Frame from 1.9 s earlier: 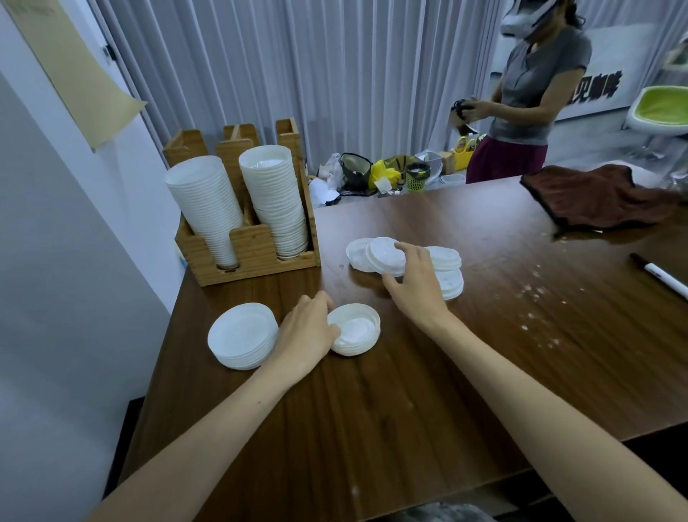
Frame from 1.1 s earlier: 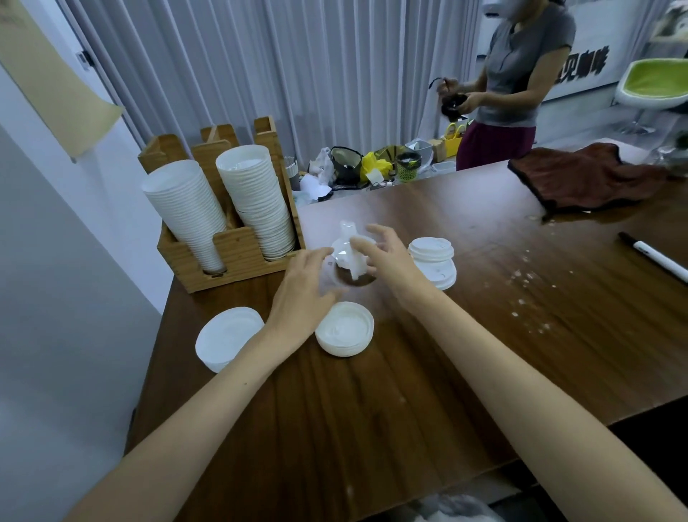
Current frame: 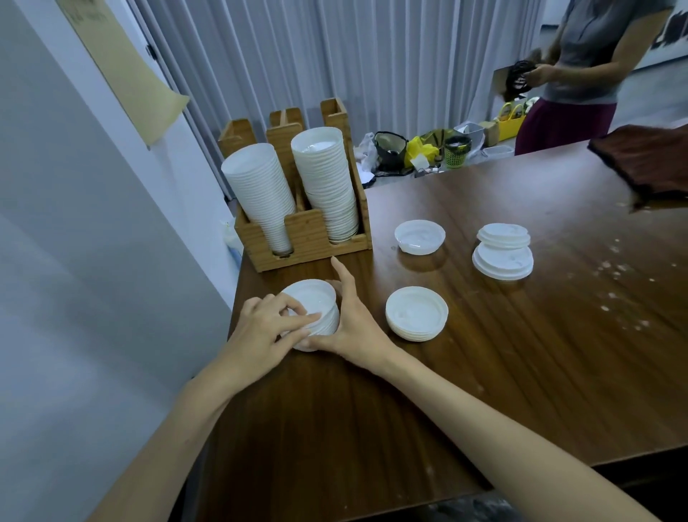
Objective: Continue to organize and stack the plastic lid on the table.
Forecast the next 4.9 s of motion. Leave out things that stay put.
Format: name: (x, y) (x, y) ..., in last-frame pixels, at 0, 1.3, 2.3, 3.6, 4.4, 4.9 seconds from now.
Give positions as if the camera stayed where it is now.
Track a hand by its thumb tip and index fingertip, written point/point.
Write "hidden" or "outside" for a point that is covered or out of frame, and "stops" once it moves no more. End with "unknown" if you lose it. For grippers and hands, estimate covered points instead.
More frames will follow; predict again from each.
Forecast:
left hand: (307, 324)/(320, 313) (323, 341)/(327, 326) (325, 329)/(337, 317) (290, 305)/(302, 292) (296, 345)/(321, 312) unknown

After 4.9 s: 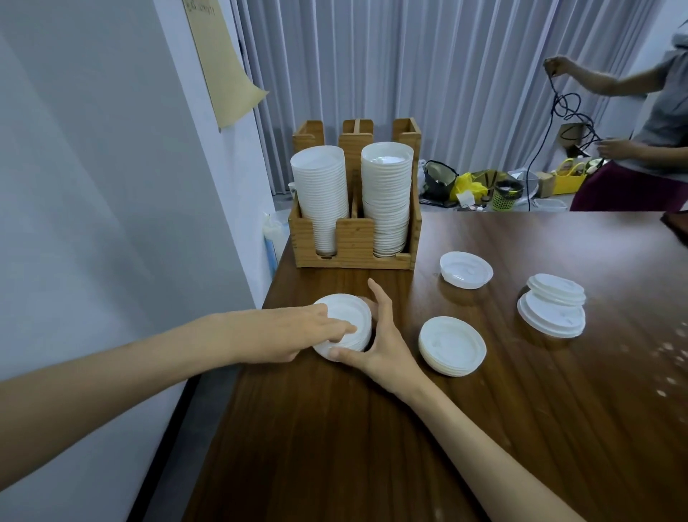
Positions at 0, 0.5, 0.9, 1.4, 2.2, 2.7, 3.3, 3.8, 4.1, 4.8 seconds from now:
white plastic lid: (341, 319) (341, 321) (363, 315) (363, 315) hidden hidden hidden hidden hidden hidden
white plastic lid: (467, 270) (467, 270) (465, 268) (447, 257) (357, 302) (355, 308) (350, 313) (352, 312) (349, 307) (349, 307)
white plastic lid: (556, 290) (556, 290) (556, 290) (556, 290) (556, 290) (556, 290) (556, 290) (556, 290) (556, 290) (547, 271)

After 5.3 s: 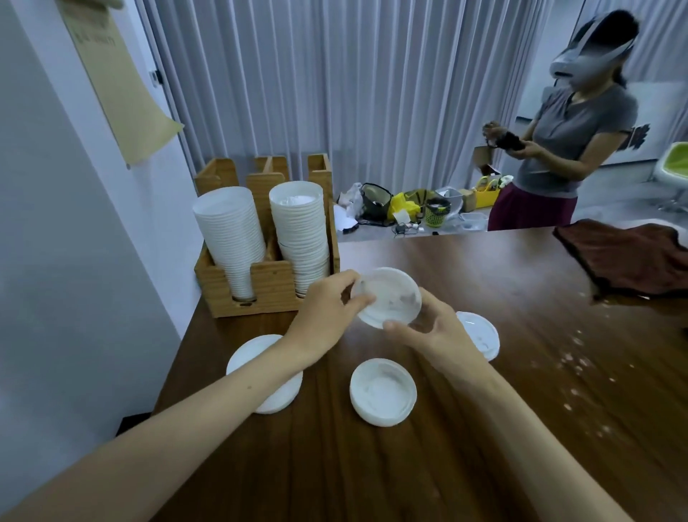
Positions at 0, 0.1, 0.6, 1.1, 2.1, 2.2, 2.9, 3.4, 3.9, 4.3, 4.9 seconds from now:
white plastic lid: (386, 297) (382, 304) (391, 336) (383, 364) (377, 391) (378, 391) (374, 395) stops
white plastic lid: (476, 336) (476, 336) (476, 336) (476, 336) (476, 336) (476, 336) (461, 336) (446, 323) (402, 293) (325, 292) (252, 346)
left hand: (373, 292)/(366, 295) (373, 301)/(370, 296) (387, 309)/(387, 275) (381, 333)/(389, 326) (356, 355)/(366, 351) (363, 358)/(365, 342) (362, 373)/(355, 355) (385, 381)/(392, 373) (377, 330)/(381, 321) (294, 269)/(297, 273) (259, 371)/(269, 349)
right hand: (381, 322)/(382, 291) (393, 319)/(389, 301) (403, 334)/(401, 322) (406, 342)/(407, 335) (402, 370)/(402, 361) (402, 371)/(402, 362) (436, 327)/(459, 316) (424, 323)/(461, 301) (418, 271)/(396, 276) (339, 275)/(322, 275) (242, 400)/(291, 307)

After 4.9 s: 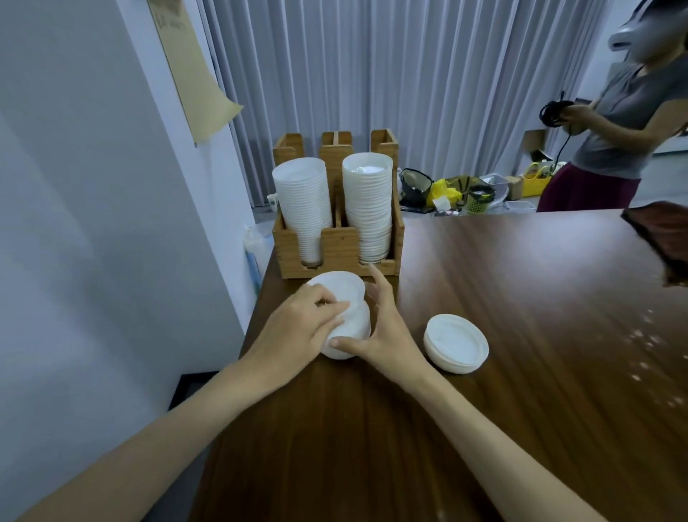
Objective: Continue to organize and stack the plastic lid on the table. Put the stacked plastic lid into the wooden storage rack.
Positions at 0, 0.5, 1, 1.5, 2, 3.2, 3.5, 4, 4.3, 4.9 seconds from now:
stack of white plastic lids: (342, 329) (342, 329) (342, 329) (342, 329) (334, 317) (288, 134) (295, 140) (301, 147) stops
white plastic lid: (335, 294) (337, 308) (337, 313) (337, 312) (333, 309) hidden hidden hidden hidden hidden
left hand: (339, 318)/(348, 300) (347, 336)/(356, 314) (355, 328)/(360, 317) (360, 326)/(363, 313) (345, 332)/(351, 303) (300, 168)/(294, 113) (307, 169)/(305, 121) (309, 173)/(313, 131) (308, 173)/(312, 135) (308, 167)/(315, 133)
right hand: (326, 340)/(367, 264) (331, 350)/(374, 278) (331, 346)/(373, 279) (330, 349)/(364, 281) (320, 350)/(364, 277) (303, 205)/(321, 171) (303, 215)/(322, 173) stops

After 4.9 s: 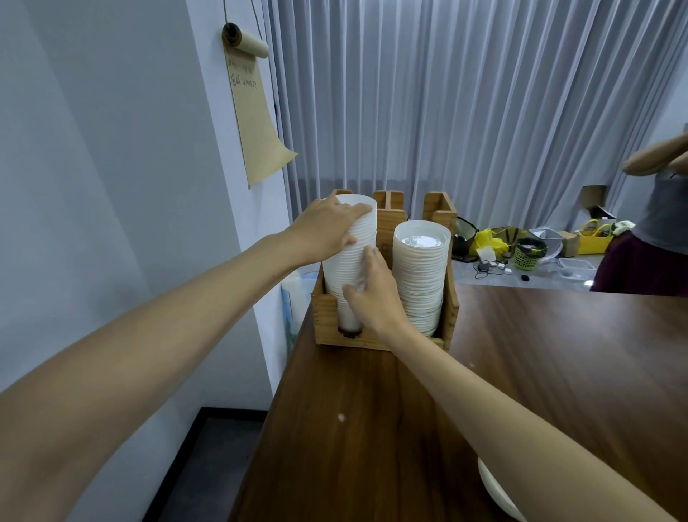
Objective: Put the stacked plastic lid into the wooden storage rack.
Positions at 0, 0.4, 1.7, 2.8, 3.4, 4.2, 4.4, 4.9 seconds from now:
stack of white plastic lids: (353, 217) (352, 216) (350, 217) (351, 216) (348, 207) (319, 209) (314, 222) (322, 208)
left hand: (357, 234)/(368, 199) (357, 231)/(373, 199) (347, 238)/(365, 202) (365, 235)/(367, 201) (350, 217)/(343, 190) (311, 206)/(312, 191) (308, 218)/(311, 203) (329, 241)/(317, 192)
right hand: (346, 284)/(369, 244) (345, 283)/(368, 242) (327, 253)/(381, 228) (328, 253)/(384, 227) (327, 257)/(378, 226) (298, 235)/(364, 186) (292, 250)/(357, 195) (316, 259)/(378, 210)

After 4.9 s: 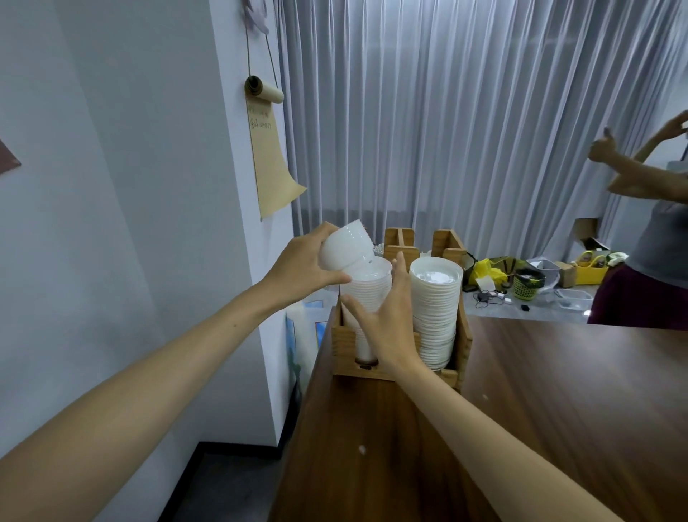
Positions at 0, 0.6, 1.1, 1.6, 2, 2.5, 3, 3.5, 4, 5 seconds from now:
stack of white plastic lids: (347, 248) (355, 229) (349, 230) (350, 232) (346, 239) (346, 236) (344, 239) (348, 236) (353, 237) (371, 253)
left hand: (354, 277)/(343, 233) (353, 257)/(357, 213) (346, 255)/(346, 211) (348, 257)/(346, 215) (344, 265)/(344, 223) (344, 262)/(343, 219) (353, 274)/(346, 231) (336, 271)/(343, 227) (353, 258)/(348, 217) (378, 271)/(381, 236)
right hand: (342, 294)/(398, 249) (341, 303)/(397, 265) (351, 293)/(399, 259) (350, 297)/(390, 261) (351, 300)/(388, 266) (352, 292)/(389, 259) (350, 236)/(381, 228) (374, 222)/(370, 224) (366, 287)/(387, 254) (353, 292)/(403, 265)

